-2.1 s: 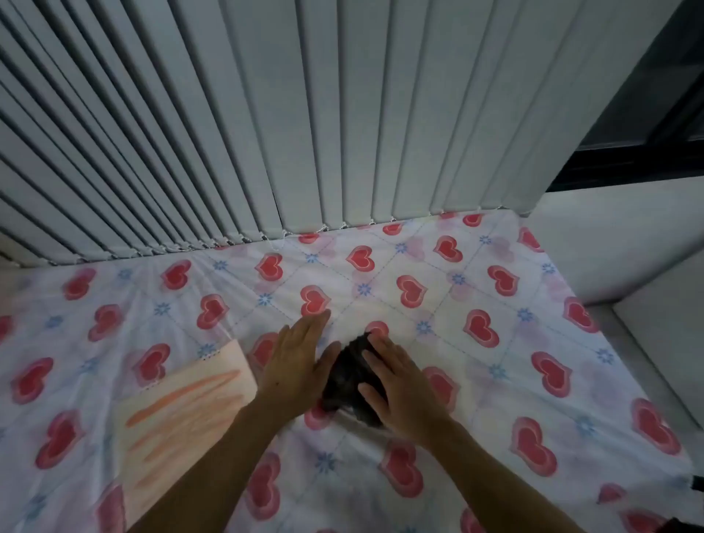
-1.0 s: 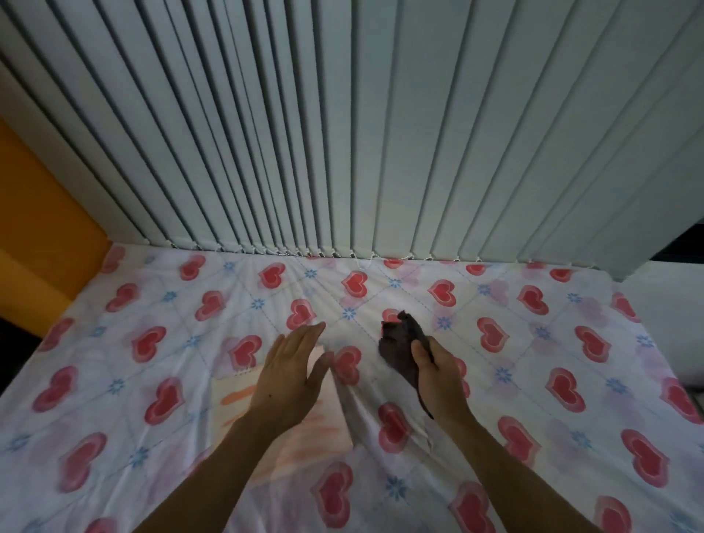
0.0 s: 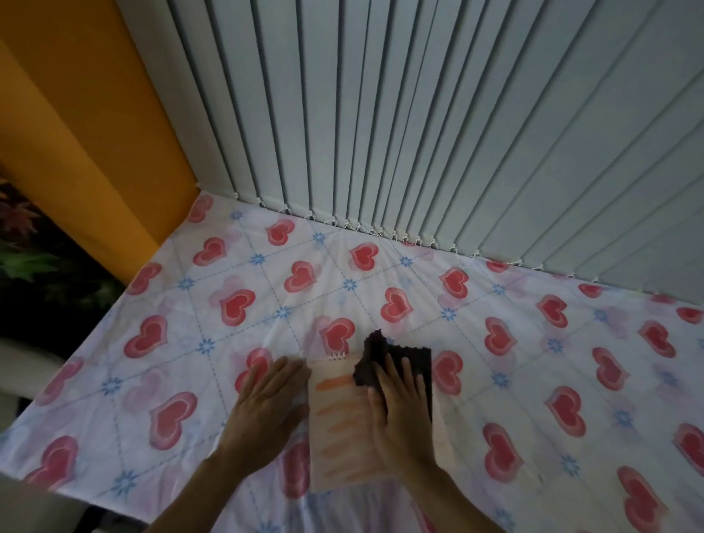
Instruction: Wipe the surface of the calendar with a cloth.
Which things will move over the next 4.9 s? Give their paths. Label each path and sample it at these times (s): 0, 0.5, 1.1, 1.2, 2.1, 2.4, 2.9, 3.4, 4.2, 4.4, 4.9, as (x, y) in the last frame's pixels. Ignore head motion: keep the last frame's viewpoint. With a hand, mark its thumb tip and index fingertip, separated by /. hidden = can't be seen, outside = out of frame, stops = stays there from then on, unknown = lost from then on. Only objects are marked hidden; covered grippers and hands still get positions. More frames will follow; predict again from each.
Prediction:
black cloth: (396, 369) (337, 388) (343, 385) (341, 393) (427, 399) (336, 435) (414, 449) (435, 439) (414, 379) (387, 379) (414, 379)
right hand: (373, 383)/(374, 357) (329, 427)/(316, 401) (310, 412)/(310, 382) (326, 436)/(317, 409) (404, 420)/(405, 395) (299, 492)/(296, 454) (373, 477)/(381, 445) (411, 452)/(422, 427) (383, 370)/(396, 354) (351, 391)/(360, 367) (390, 391)/(394, 368)

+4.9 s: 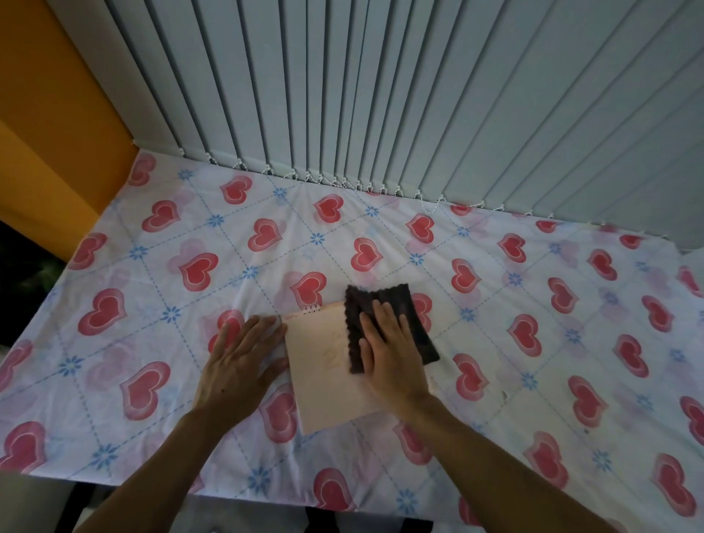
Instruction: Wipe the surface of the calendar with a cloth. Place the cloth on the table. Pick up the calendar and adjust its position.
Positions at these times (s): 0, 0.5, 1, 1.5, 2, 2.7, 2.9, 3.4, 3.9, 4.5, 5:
black cloth: (387, 324) (409, 369) (341, 350) (403, 336) (538, 323) (581, 394) (591, 395) (581, 398) stops
peach spiral desk calendar: (336, 365) (336, 365) (336, 365) (336, 365) (336, 365) (336, 365) (336, 365) (336, 365) (359, 368) (370, 341) (391, 295)
left hand: (288, 360)/(281, 332) (291, 362)/(282, 332) (285, 363)/(280, 326) (280, 349)/(279, 324) (371, 332)/(360, 306) (507, 375)/(498, 344) (507, 373)/(491, 339) (397, 324)/(376, 298) (298, 334)/(275, 314) (285, 280)/(273, 273) (297, 245)/(291, 228)
right hand: (364, 336)/(367, 315) (395, 387)/(389, 362) (331, 374)/(322, 347) (417, 358)/(405, 331) (557, 351)/(557, 319) (557, 416)/(564, 378) (566, 402)/(573, 366) (479, 327)/(471, 298) (388, 311)/(398, 295) (411, 274)/(418, 261) (429, 248)/(433, 226)

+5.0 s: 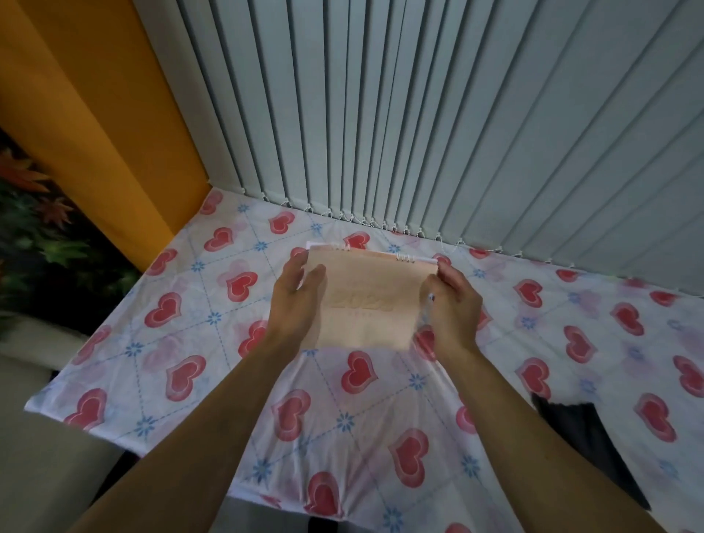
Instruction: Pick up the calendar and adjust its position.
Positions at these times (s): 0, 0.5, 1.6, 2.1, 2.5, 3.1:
peach spiral desk calendar: (366, 299) (372, 283) (369, 315) (369, 330) (367, 329) (398, 295)
left hand: (317, 266)/(315, 254) (306, 260)/(310, 244) (306, 316)/(315, 298) (307, 334)/(313, 311) (302, 341)/(309, 301) (336, 267)/(360, 260)
right hand: (431, 280)/(437, 262) (435, 282)/(441, 254) (416, 343)/(414, 314) (412, 351)/(417, 330) (419, 341)/(426, 310) (453, 335)/(462, 271)

